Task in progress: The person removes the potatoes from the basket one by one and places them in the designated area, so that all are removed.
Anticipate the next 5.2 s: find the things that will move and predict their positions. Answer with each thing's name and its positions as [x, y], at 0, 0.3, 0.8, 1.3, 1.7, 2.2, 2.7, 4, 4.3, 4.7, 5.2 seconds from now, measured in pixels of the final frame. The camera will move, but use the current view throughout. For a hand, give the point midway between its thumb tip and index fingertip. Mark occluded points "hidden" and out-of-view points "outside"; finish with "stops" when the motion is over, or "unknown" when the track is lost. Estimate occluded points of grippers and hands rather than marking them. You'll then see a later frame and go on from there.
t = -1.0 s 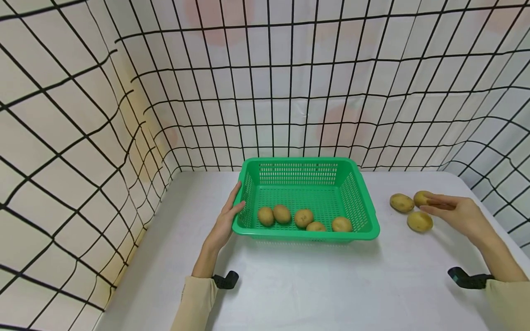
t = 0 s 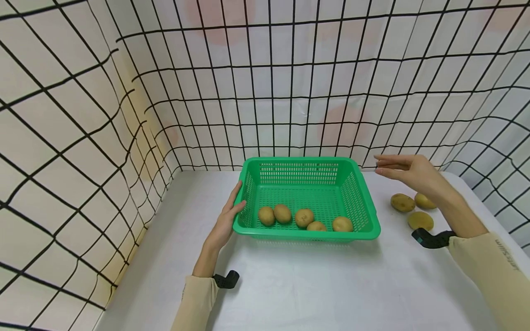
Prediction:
right hand: [379, 163] [361, 156] [327, 159] [303, 174] [294, 183] [285, 195] [283, 204] [280, 212] stops

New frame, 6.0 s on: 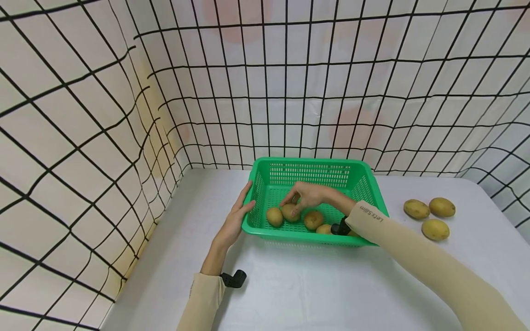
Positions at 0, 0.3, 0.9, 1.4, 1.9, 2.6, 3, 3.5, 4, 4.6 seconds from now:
brown oval potato: [291, 212] [292, 202] [311, 184] [340, 178] [381, 178] [446, 203] [461, 216] [462, 227] stops
right hand: [289, 211] [291, 202] [311, 182] [340, 174] [383, 173] [447, 194] [460, 209] [460, 217] [461, 216] [466, 217]

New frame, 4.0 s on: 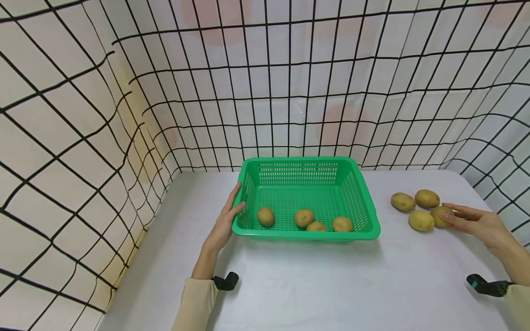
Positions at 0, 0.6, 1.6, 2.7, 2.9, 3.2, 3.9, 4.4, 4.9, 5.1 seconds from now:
right hand: [444, 207] [449, 207] [430, 180] [358, 150] [346, 150] [328, 151] [291, 165] [276, 183] [268, 195] [267, 199]

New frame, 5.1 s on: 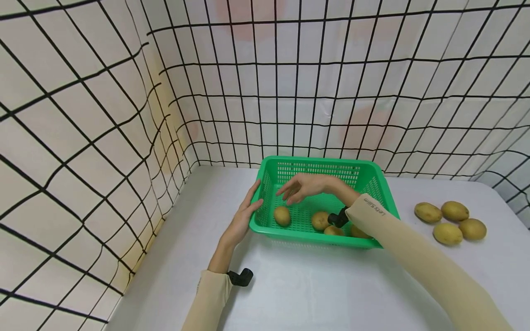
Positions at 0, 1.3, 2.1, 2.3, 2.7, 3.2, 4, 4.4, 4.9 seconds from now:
brown oval potato: [282, 216] [279, 217] [278, 218] [278, 218] [281, 215] [285, 202] [307, 182] [328, 180] [382, 177]
right hand: [285, 199] [280, 216] [277, 219] [277, 219] [279, 214] [285, 201] [307, 183] [329, 179] [383, 174]

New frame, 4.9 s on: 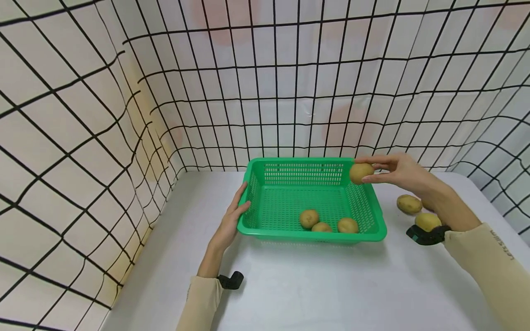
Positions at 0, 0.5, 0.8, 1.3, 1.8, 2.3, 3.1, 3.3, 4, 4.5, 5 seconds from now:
brown oval potato: [361, 173] [395, 187] [400, 199] [394, 211] [390, 215] [391, 215] [393, 215] [393, 215] [393, 215] [393, 215] hidden
right hand: [362, 170] [397, 183] [401, 195] [395, 207] [389, 210] [391, 210] [395, 201] [398, 190] [370, 169] [337, 175] [318, 187]

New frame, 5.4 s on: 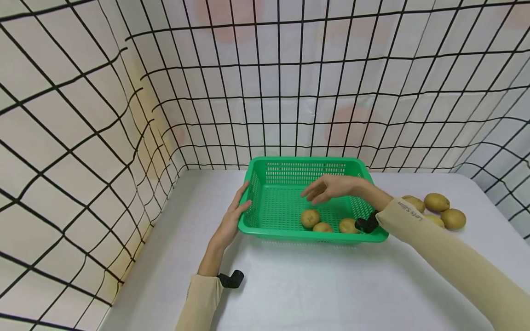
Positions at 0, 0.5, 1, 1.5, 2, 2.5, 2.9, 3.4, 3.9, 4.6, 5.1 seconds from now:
round speckled potato: [311, 219] [311, 219] [309, 218] [307, 220] [307, 219] [306, 214] [304, 206] [306, 193] [315, 180] [348, 177] [380, 185]
right hand: [311, 200] [309, 210] [309, 215] [307, 217] [306, 219] [306, 212] [305, 204] [307, 190] [318, 178] [351, 174] [385, 181]

